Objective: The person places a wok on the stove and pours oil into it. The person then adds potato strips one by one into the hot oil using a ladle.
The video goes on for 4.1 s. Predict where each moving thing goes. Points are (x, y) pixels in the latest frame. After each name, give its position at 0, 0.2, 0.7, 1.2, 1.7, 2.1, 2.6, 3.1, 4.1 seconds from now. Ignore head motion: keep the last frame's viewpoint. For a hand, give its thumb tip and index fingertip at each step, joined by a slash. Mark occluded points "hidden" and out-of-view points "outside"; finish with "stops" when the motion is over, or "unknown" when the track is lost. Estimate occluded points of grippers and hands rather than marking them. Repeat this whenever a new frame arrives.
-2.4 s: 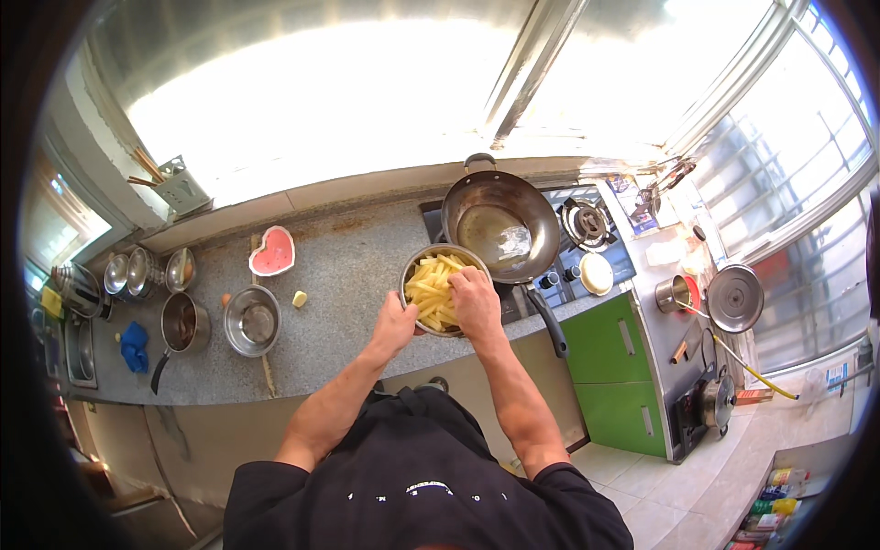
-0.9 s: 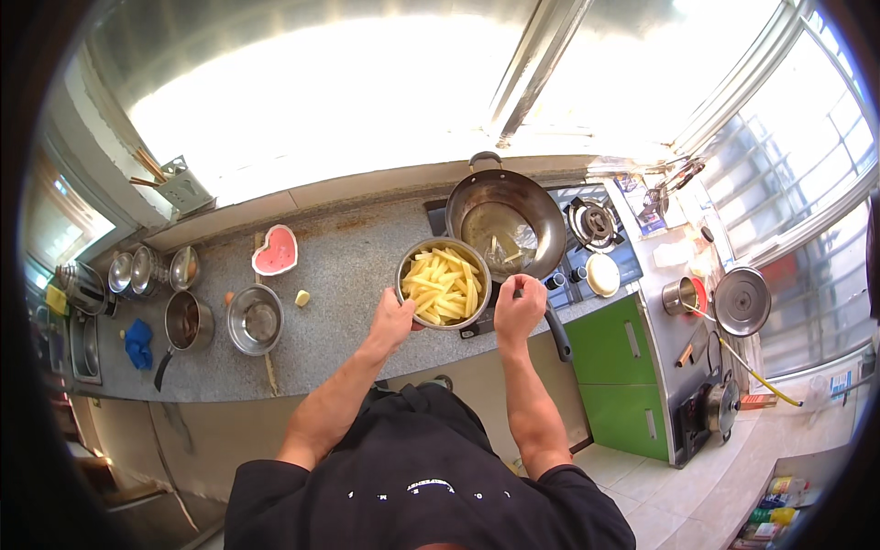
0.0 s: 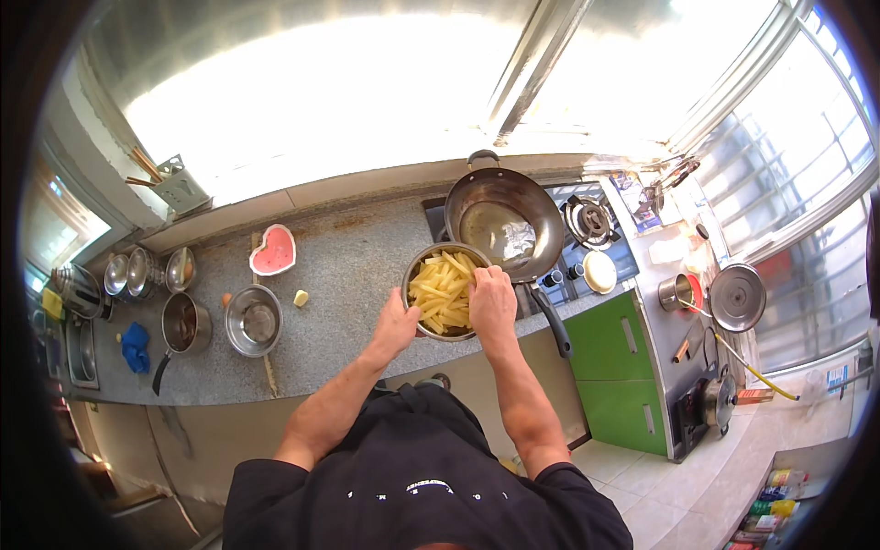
steel bowl of potato strips: (447, 290) (441, 292) (425, 283) (422, 282) (427, 282) (442, 284) (448, 293) (441, 288) (441, 289)
potato strip: hidden (470, 284) (520, 276) (507, 267) (511, 254) stops
left hand: (415, 308)/(414, 294) (410, 310)/(410, 297) (397, 304)/(398, 290) (394, 303)/(397, 289) (401, 304)/(400, 292) (411, 304)/(410, 289) stops
right hand: (474, 285)/(477, 276) (473, 289)/(479, 279) (531, 278)/(534, 276) (508, 266)/(512, 261) (519, 274)/(521, 277) (520, 283)/(522, 283) (481, 300)/(487, 287) (477, 309)/(481, 301) (469, 313)/(471, 308)

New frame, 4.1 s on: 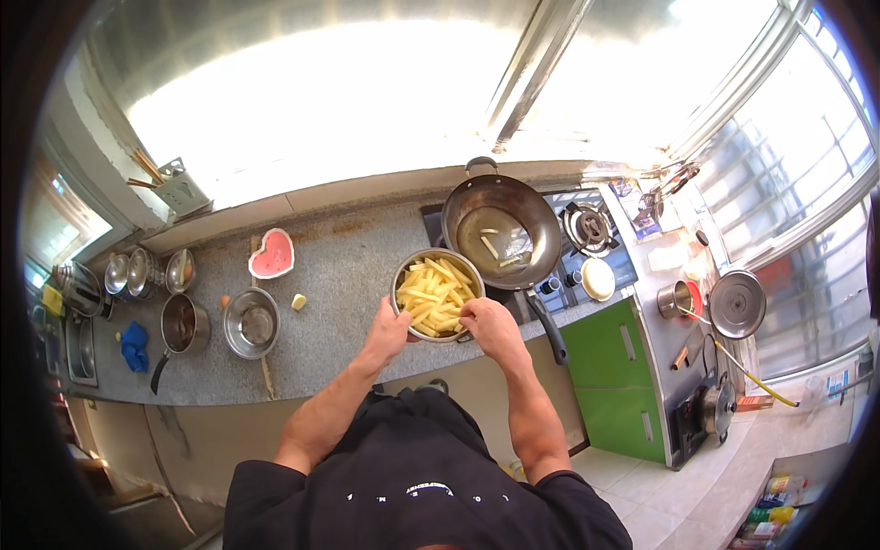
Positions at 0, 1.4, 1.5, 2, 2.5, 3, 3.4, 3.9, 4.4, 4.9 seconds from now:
steel bowl of potato strips: (437, 294) (448, 298) (449, 299) (430, 290) (431, 291) (441, 293) (447, 300) (454, 309) (444, 302) (438, 294)
potato strip: (458, 315) (472, 247) stops
potato strip: hidden (460, 272) (460, 272) (504, 269) (481, 250) stops
potato strip: hidden hidden hidden hidden hidden hidden hidden (439, 281) (472, 264) (489, 275)
right hand: (464, 319)/(466, 314) (464, 284)/(469, 278) (466, 285)/(471, 281) (516, 271)/(518, 271) (498, 270)/(508, 271) (477, 283)/(526, 258) (464, 284)/(468, 274) (440, 285)/(445, 278) (483, 265)/(486, 264) (498, 275)/(503, 279)

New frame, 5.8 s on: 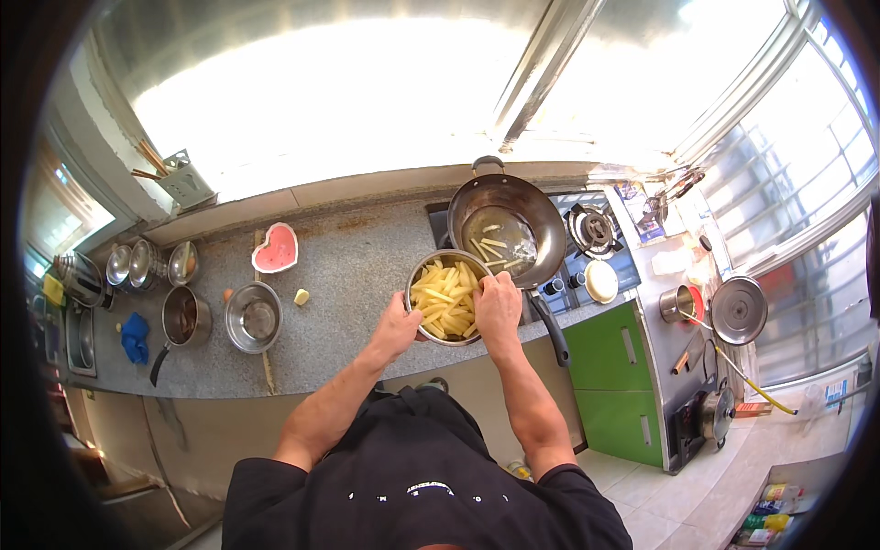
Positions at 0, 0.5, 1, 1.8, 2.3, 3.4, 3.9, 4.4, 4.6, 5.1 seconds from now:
potato strip: (474, 282) (506, 268) (509, 266) (509, 266) hidden hidden hidden hidden hidden hidden
potato strip: hidden hidden hidden (463, 282) (506, 273) (500, 267) (500, 267) hidden hidden hidden
potato strip: hidden hidden hidden hidden hidden (468, 275) (473, 280) (497, 276) (493, 272) (495, 263)
right hand: (478, 291)/(483, 287) (512, 272)/(514, 272) (512, 273)/(514, 281) (469, 296)/(470, 285) (514, 271)/(512, 270) (473, 280)/(479, 280) (476, 283)/(481, 279) (506, 271)/(507, 267) (509, 274)/(512, 275) (464, 289)/(459, 276)

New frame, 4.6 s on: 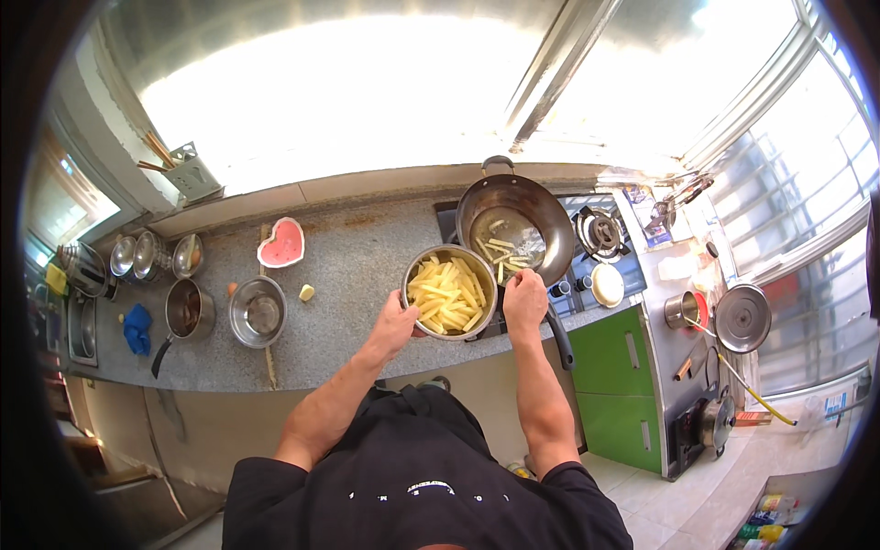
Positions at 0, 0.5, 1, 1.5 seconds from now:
potato strip: hidden (461, 275) (489, 267) (516, 277)
right hand: (516, 276)/(519, 277) (471, 290)/(466, 277) (497, 276)/(501, 263) (524, 270)/(531, 276)

